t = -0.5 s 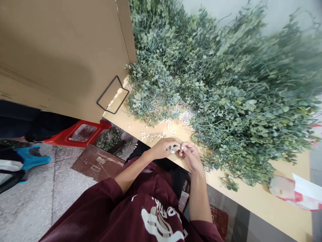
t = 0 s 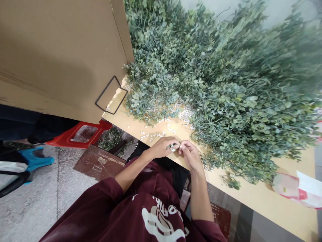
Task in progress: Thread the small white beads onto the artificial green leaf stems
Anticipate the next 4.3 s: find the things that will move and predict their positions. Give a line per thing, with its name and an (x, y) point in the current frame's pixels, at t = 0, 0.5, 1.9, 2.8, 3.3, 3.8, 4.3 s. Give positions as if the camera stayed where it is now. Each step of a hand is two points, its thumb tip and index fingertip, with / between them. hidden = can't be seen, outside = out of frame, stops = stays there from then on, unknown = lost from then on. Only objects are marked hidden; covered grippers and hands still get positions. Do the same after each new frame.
green leaf sprig with white beads: (172, 147) (173, 145) (178, 140) (175, 134) stops
small white bead: hidden (181, 142) hidden hidden (183, 134) stops
left hand: (179, 147)/(179, 149) (178, 145)/(178, 148) (176, 140)/(178, 139) (181, 136)/(178, 138) stops
right hand: (181, 145)/(181, 147) (182, 145)/(182, 143) (183, 136)/(184, 136) (186, 135)/(184, 135) stops

